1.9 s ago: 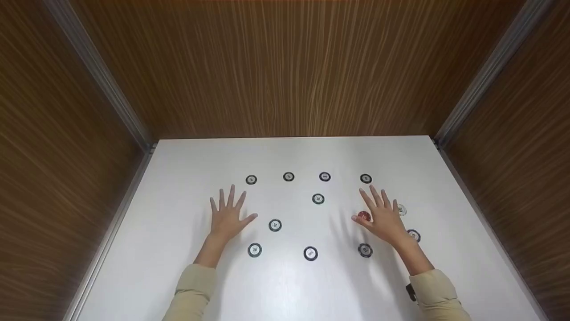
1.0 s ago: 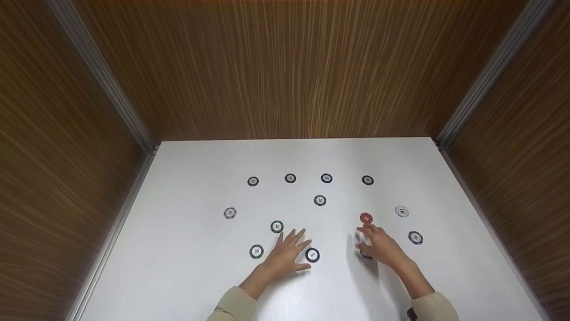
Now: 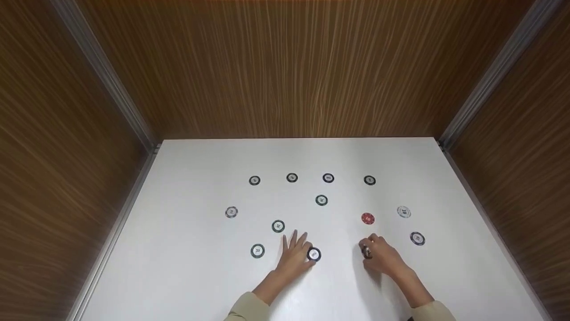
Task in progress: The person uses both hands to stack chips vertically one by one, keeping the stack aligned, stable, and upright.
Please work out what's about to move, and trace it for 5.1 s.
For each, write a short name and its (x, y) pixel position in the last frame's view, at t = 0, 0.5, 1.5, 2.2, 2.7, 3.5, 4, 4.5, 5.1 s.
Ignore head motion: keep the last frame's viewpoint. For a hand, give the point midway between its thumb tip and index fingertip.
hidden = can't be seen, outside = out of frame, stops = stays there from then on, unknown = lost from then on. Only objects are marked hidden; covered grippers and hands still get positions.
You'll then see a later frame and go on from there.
dark navy poker chip: (314, 254) (315, 251) (320, 242) (321, 242) (320, 241) (321, 241) (320, 242) (319, 242) hidden
purple striped poker chip: (366, 251) (366, 250) (357, 241) (354, 240) (351, 238) (335, 236) (323, 239) stops
left hand: (317, 252) (319, 248) (325, 239) stops
right hand: (367, 250) (367, 248) (358, 239) (357, 237) (354, 237) (335, 235) (326, 238) stops

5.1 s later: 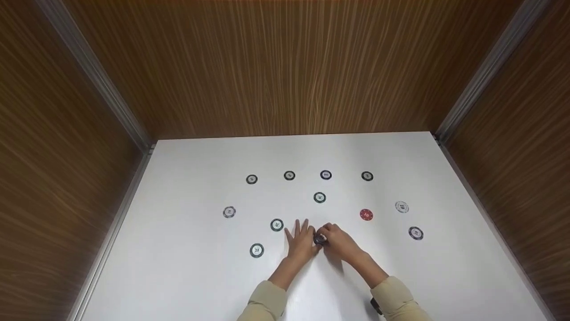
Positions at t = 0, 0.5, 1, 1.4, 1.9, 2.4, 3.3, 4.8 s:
red poker chip: (366, 214) (366, 214) (366, 214) (366, 214) (366, 214) (365, 215) (361, 217) (354, 221)
right hand: (326, 237) (324, 237) (324, 237) (326, 238) (344, 228) (368, 215) (364, 214) (354, 219)

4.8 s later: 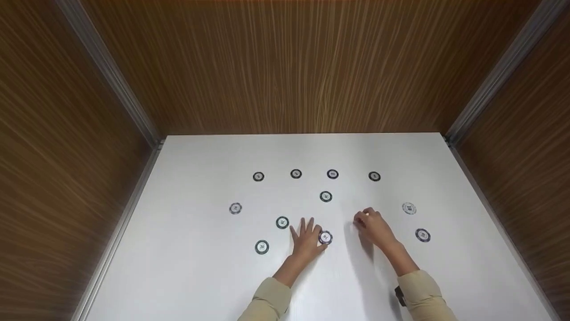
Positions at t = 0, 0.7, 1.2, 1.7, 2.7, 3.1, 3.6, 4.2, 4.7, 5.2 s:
red poker chip: (360, 221) (341, 226) (327, 234) stops
right hand: (360, 219) (341, 226) (330, 233) (326, 236) (327, 235) (337, 232) (379, 221) (415, 226) stops

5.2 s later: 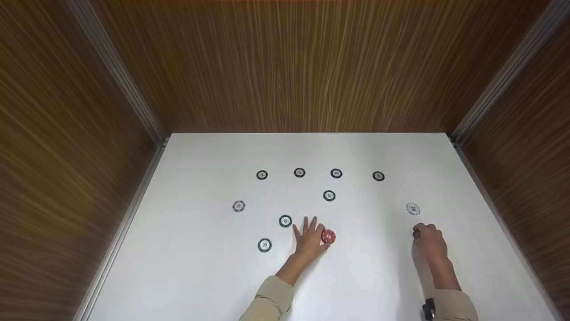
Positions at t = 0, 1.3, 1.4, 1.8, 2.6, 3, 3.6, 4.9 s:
purple striped poker chip: (417, 234) (404, 231) (400, 230) (383, 231) (345, 231) (331, 233) stops
right hand: (419, 230) (402, 229) (399, 229) (382, 229) (346, 231) (332, 234) (328, 235) (335, 234)

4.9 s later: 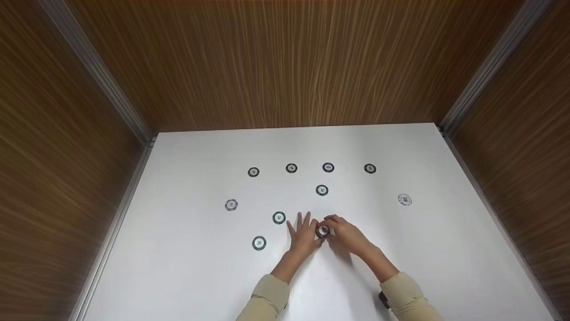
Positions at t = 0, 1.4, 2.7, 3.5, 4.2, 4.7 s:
white poker chip: (404, 199) hidden (401, 204) (385, 211) (359, 215) (335, 220)
right hand: (328, 228) (403, 198) (395, 204) (381, 211) (358, 216) (335, 222)

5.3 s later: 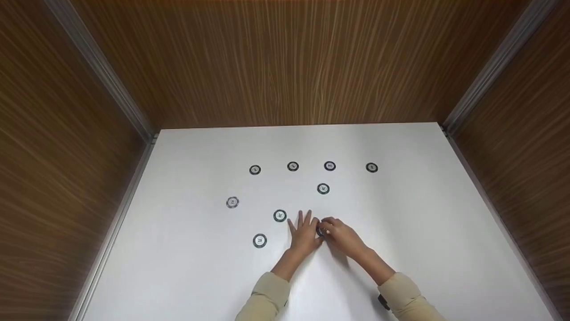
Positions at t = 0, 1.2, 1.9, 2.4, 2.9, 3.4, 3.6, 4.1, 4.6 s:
left hand: (326, 228) (327, 227) (326, 228) (319, 223) (295, 213) (293, 213) (292, 214) stops

